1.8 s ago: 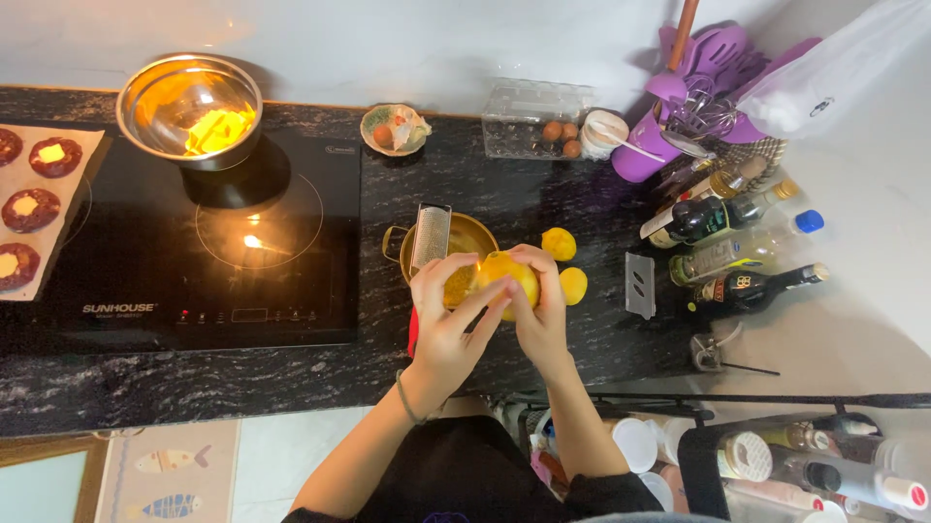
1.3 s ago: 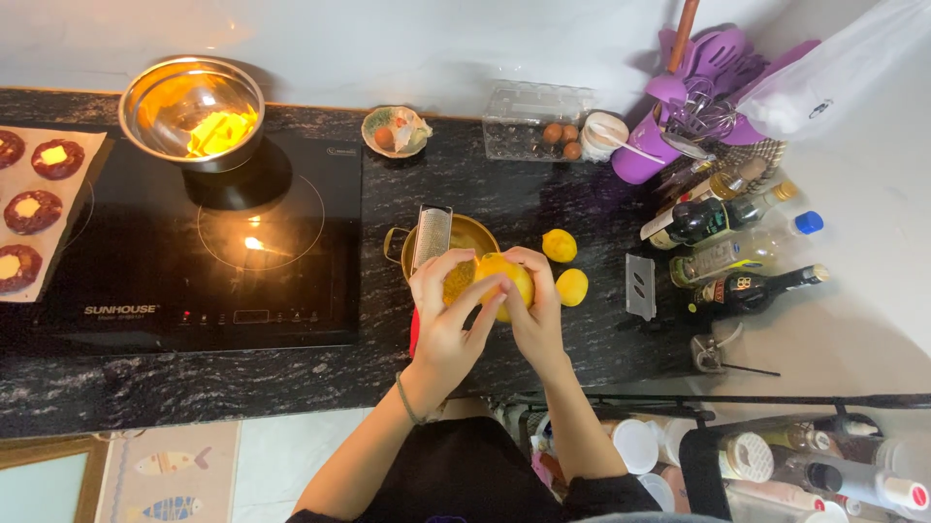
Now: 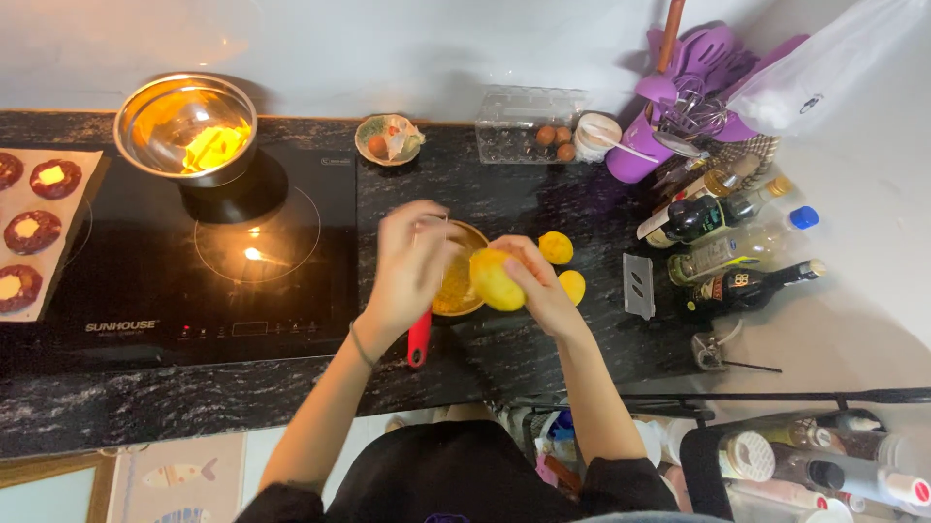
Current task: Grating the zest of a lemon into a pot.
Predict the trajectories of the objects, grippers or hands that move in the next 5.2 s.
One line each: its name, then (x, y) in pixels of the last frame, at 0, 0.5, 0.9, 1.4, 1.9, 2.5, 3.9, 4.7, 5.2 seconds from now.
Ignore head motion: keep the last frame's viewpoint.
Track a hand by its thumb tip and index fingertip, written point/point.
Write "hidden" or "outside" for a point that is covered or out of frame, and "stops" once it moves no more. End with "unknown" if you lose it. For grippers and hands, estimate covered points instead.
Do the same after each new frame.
large yellow lemon: (498, 279) (493, 257) (510, 256) (507, 259) (465, 249) (483, 249) (498, 236) (465, 247) (486, 245)
metal grater with red handle: (419, 338) (424, 276) (422, 273) (430, 266) (434, 268) (415, 275) (424, 272) (434, 274) (426, 281)
left hand: (453, 248)/(452, 231) (422, 328)/(422, 332) (420, 327)/(424, 326) (434, 325)/(430, 310) (436, 331)/(425, 316) (419, 329)/(415, 325) (428, 327)/(426, 320) (441, 330)/(434, 324) (430, 332)/(428, 330)
right hand: (502, 264)/(488, 253) (517, 242)/(491, 233) (537, 240)/(500, 240) (535, 238)/(492, 250) (453, 264)/(460, 233) (505, 230)/(474, 235) (528, 214)/(485, 238) (451, 257)/(471, 228) (501, 234)/(491, 229)

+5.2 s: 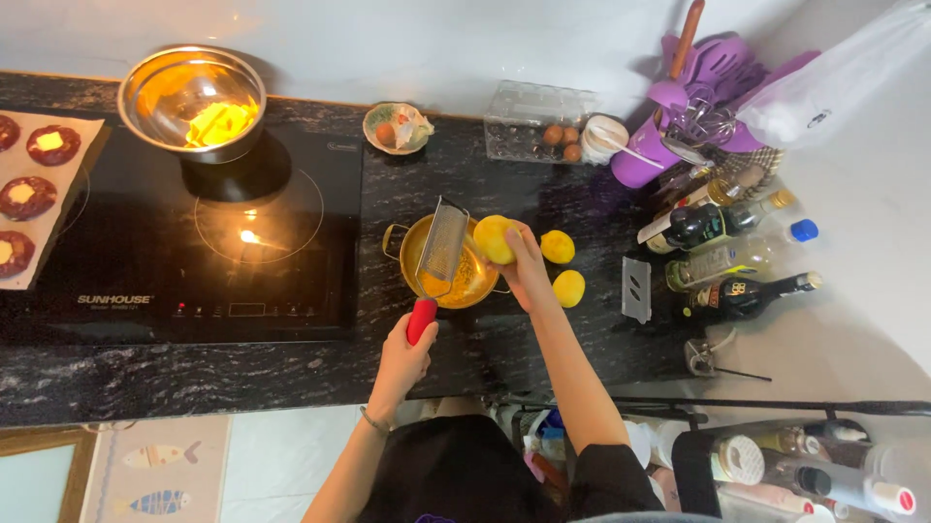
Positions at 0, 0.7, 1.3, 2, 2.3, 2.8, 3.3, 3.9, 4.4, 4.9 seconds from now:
large yellow lemon: (495, 240) (508, 243) (513, 236) (489, 228) (473, 248) (499, 250) (540, 279) (531, 300) (548, 297) (560, 303)
left hand: (435, 325)/(432, 322) (436, 323)/(433, 316) (439, 320)/(435, 313) (445, 334)/(435, 321) (446, 330)/(438, 322) (442, 313)/(443, 323) (388, 330)/(366, 301) (447, 400)/(443, 362) (466, 257)/(462, 253) (488, 256)/(481, 257)
right hand: (511, 229)/(500, 224) (535, 225)/(504, 222) (546, 219)/(501, 225) (477, 231)/(498, 209) (463, 249)/(478, 229) (522, 229)/(487, 243) (564, 260)/(524, 265) (559, 283)/(517, 284) (576, 285)/(534, 280) (587, 289)/(544, 284)

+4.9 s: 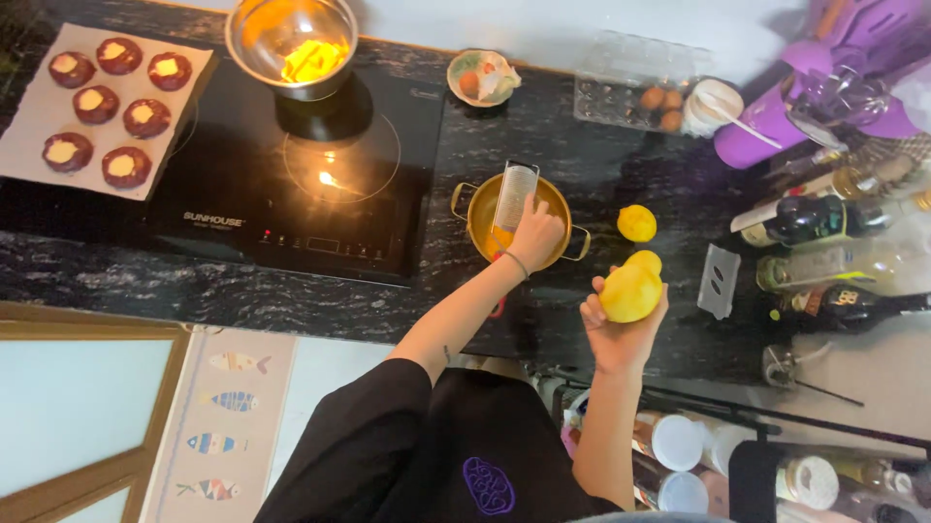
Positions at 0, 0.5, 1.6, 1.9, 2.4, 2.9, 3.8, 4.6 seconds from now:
large yellow lemon: (630, 293) (621, 288) (611, 265) (586, 238) (548, 227) (569, 210) (573, 223) (566, 215)
metal grater with red handle: (506, 225) (506, 225) (506, 225) (509, 245) (511, 249) (510, 251) (497, 241) (500, 240)
left hand: (560, 229)/(552, 228) (553, 226)/(551, 228) (511, 243)/(497, 209) (505, 279)/(506, 291) (505, 304)/(499, 304) (505, 301)/(496, 305) (496, 290)/(489, 296) (501, 290)/(497, 294)
right hand: (666, 283)/(616, 270) (658, 277)/(607, 267) (653, 274)/(618, 236) (619, 228)/(600, 211) (534, 243)/(539, 221) (551, 223)/(557, 201) (605, 208)/(564, 188) (582, 204)/(574, 186)

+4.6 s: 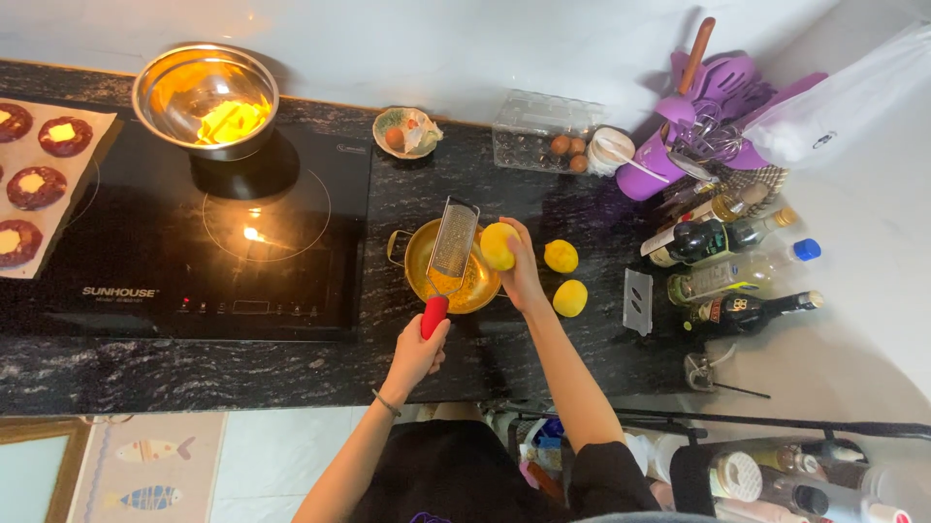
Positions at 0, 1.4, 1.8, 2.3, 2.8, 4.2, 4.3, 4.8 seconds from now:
large yellow lemon: (498, 245) (500, 232) (502, 240) (488, 238) (469, 254) (486, 240) (481, 238) (521, 237)
metal grater with red handle: (445, 272) (446, 279) (446, 274) (447, 266) (457, 261) (463, 264) (461, 263) (449, 263)
left hand: (447, 322)/(443, 327) (447, 328)/(441, 333) (447, 325)/(440, 331) (450, 322)/(441, 330) (461, 319)/(450, 324) (470, 325)/(454, 328) (468, 321)/(452, 325) (455, 319)/(444, 328)
right hand: (510, 235)/(500, 219) (504, 222)/(508, 206) (524, 214)/(497, 204) (508, 222)/(493, 209) (456, 254)/(473, 229) (472, 239)/(489, 218) (467, 237)/(484, 216) (535, 218)/(516, 209)

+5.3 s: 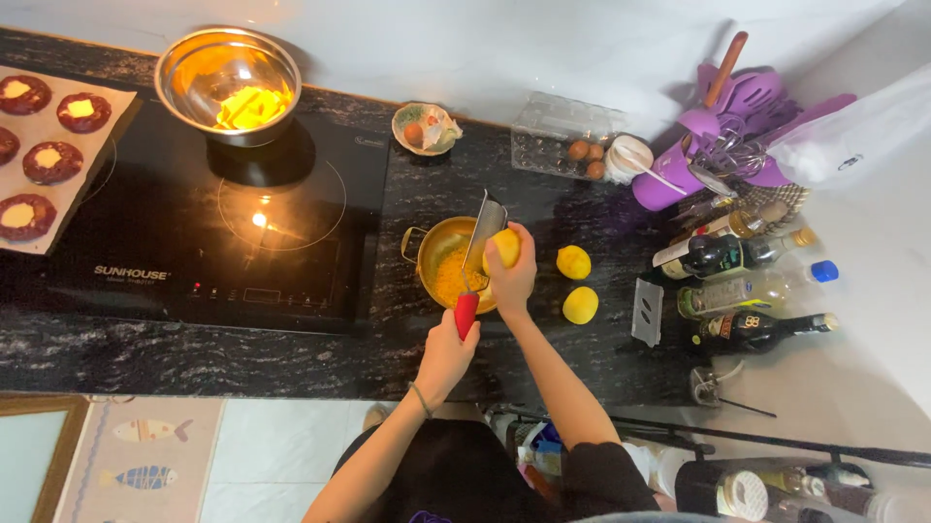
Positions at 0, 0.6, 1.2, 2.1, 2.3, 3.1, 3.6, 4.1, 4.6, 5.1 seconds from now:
large yellow lemon: (502, 250) (535, 251) (526, 255) (518, 249) (509, 250) (522, 238) (525, 244) (507, 239) (478, 263) (512, 222)
metal grater with red handle: (476, 261) (462, 276) (461, 269) (464, 265) (469, 262) (457, 275) (461, 271) (461, 267) (463, 263) (460, 279)
left hand: (477, 323)/(462, 323) (461, 321)/(453, 331) (462, 317)/(456, 326) (466, 319)/(459, 325) (469, 321)/(463, 321) (456, 327)/(449, 331) (459, 322)/(452, 330) (461, 320)/(453, 328) (464, 322)/(456, 329) (460, 328)/(451, 333)
right hand: (491, 244)/(511, 226) (556, 231)/(530, 229) (548, 234)/(520, 233) (541, 234)/(515, 235) (497, 252)/(509, 232) (526, 227)/(520, 217) (553, 226)/(516, 226) (532, 227)/(517, 213) (464, 271)/(476, 246) (508, 216)/(516, 202)

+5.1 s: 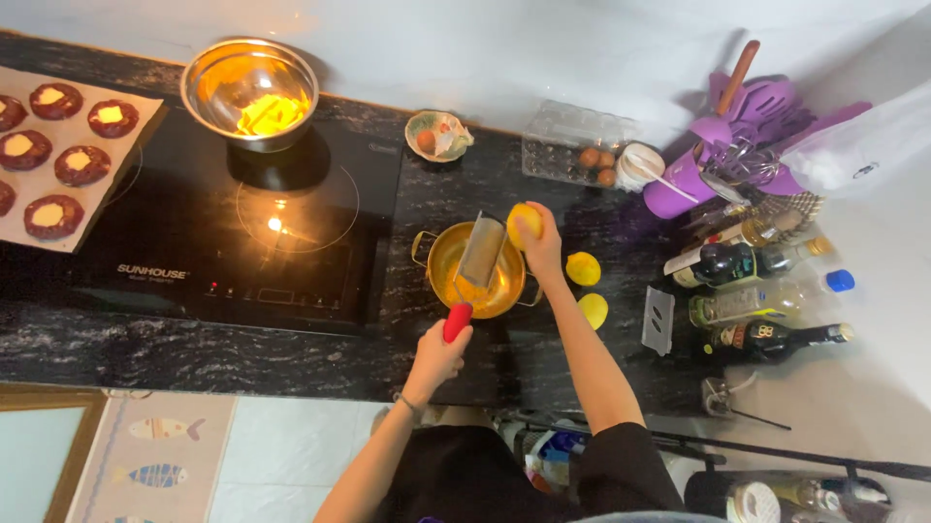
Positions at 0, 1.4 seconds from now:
large yellow lemon: (524, 225) (540, 310)
left hand: (471, 329)/(461, 335) (384, 303)/(367, 275)
right hand: (519, 219)/(528, 205) (564, 292)/(532, 291)

